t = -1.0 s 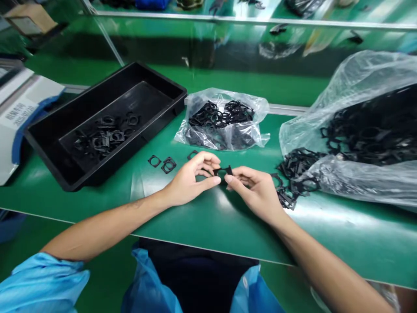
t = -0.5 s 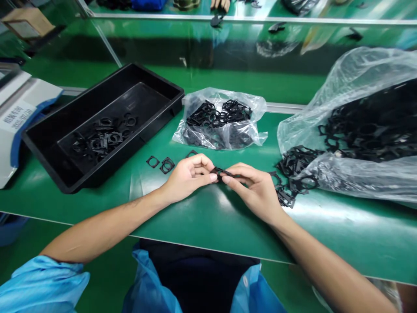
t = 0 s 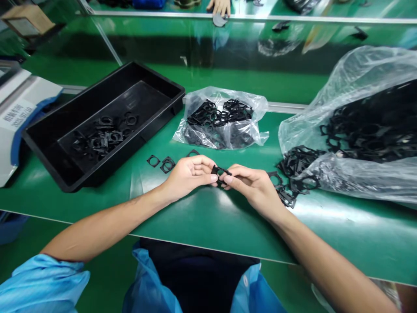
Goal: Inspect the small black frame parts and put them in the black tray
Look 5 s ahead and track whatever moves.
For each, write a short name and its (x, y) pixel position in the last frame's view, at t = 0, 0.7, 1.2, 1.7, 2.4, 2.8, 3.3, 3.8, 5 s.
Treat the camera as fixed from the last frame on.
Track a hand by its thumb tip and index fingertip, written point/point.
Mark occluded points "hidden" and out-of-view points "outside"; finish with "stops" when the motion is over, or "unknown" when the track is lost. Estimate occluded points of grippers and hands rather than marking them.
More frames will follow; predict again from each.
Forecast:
left hand: (223, 177)/(215, 170) (221, 180)/(219, 173) (221, 182)/(217, 175) (222, 175)/(219, 172) (221, 174)/(213, 165) (215, 172)/(219, 169) (217, 177)/(221, 176) (216, 177)/(220, 179) (219, 174)/(219, 173)
right hand: (222, 177)/(221, 183) (224, 174)/(224, 186) (223, 176)/(226, 184) (223, 175)/(225, 181) (222, 178)/(221, 180) (222, 178)/(222, 172) (219, 181)/(220, 182) (220, 183)/(221, 186) (218, 182)/(217, 182)

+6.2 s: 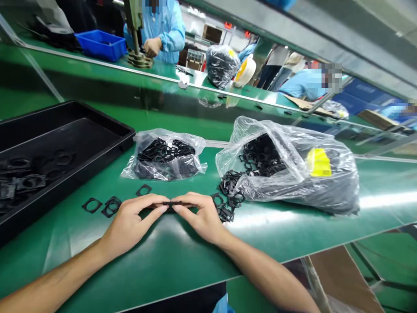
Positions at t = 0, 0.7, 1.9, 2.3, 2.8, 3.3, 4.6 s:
small black square frame part: (170, 204) (161, 196) (187, 210) (210, 196) hidden hidden hidden
small black square frame part: (144, 190) (144, 190) (144, 190) (155, 190) (170, 190) (169, 198) (167, 199)
left hand: (166, 206)/(168, 205) (151, 193)/(154, 190) (149, 191)/(153, 189) (150, 192)/(155, 192) (162, 192)/(161, 191) (160, 197)/(165, 198) (158, 198)/(160, 196)
right hand: (174, 206)/(167, 206) (166, 202)/(164, 190) (175, 206)/(170, 210) (214, 196)/(215, 204) (158, 192)/(168, 193) (165, 193)/(168, 195) (160, 202)/(164, 204)

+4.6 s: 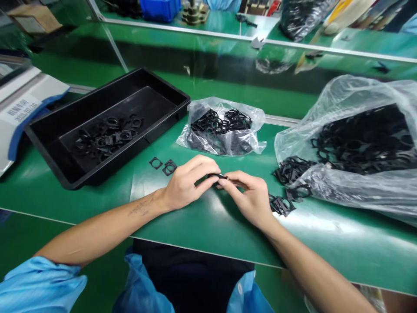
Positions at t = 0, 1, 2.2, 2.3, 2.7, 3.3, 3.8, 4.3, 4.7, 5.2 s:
right hand: (218, 180)/(219, 182) (223, 177)/(231, 189) (225, 180)/(222, 182) (224, 182)/(222, 184) (221, 177)/(224, 176) (227, 177)/(230, 177) (226, 178)/(229, 178) (226, 176)/(231, 176) (224, 176)/(229, 177) (223, 176)/(229, 179)

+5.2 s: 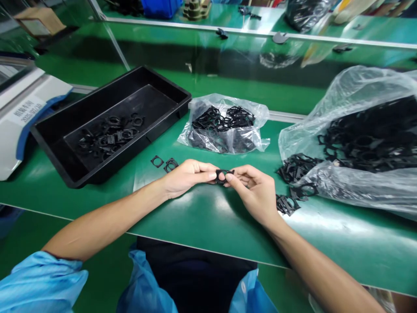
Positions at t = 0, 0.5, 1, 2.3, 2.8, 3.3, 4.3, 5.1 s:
left hand: (222, 176)/(223, 178) (222, 172)/(219, 174) (224, 179)/(217, 177) (221, 173)/(217, 171) stops
right hand: (224, 174)/(230, 177) (225, 175)/(231, 177) (222, 175)/(229, 179) (226, 172)/(227, 171) (220, 178)/(221, 171) (217, 181)/(221, 180) (222, 174)/(225, 182) (223, 174)/(225, 184)

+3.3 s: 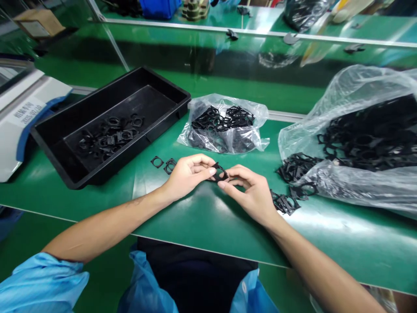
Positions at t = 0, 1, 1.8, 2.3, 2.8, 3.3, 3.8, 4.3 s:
small black square frame part: (219, 173) (222, 174) (223, 174) (222, 176) (223, 176) (223, 177) stops
left hand: (220, 169)/(216, 167) (223, 177)/(217, 169) (224, 175)/(216, 168) (224, 179)/(217, 171) (223, 176)/(217, 170) (223, 179)/(221, 171) (221, 189)/(222, 181) (222, 187)/(220, 178)
right hand: (217, 181)/(221, 180) (222, 174)/(225, 182) (223, 174)/(225, 184) (223, 175)/(226, 184) (225, 174)/(227, 185) stops

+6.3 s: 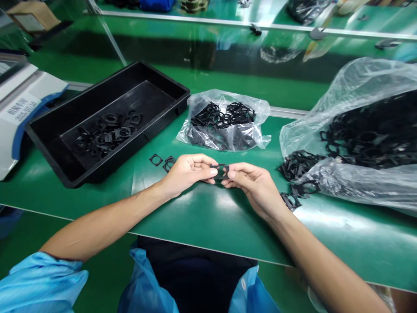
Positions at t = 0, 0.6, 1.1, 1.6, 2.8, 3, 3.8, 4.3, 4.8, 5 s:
small black square frame part: (220, 172) (222, 166) (222, 170) (223, 172) (225, 176) (225, 176) (219, 172) (220, 169) (83, 117) hidden
left hand: (223, 171)/(217, 167) (221, 172)/(218, 167) (222, 165)/(219, 166) (218, 170)/(221, 166) (222, 176)/(222, 168) (221, 177)/(223, 169) (214, 168)/(217, 168) (211, 164)/(216, 166) (90, 112)/(98, 105) (131, 147)/(136, 143)
right hand: (226, 172)/(226, 170) (226, 170)/(224, 171) (223, 174)/(224, 167) (225, 178)/(221, 172) (230, 169)/(230, 168) (229, 169)/(231, 168) (224, 170)/(223, 166) (221, 170)/(224, 164) (221, 174)/(221, 176) (217, 180)/(214, 184)

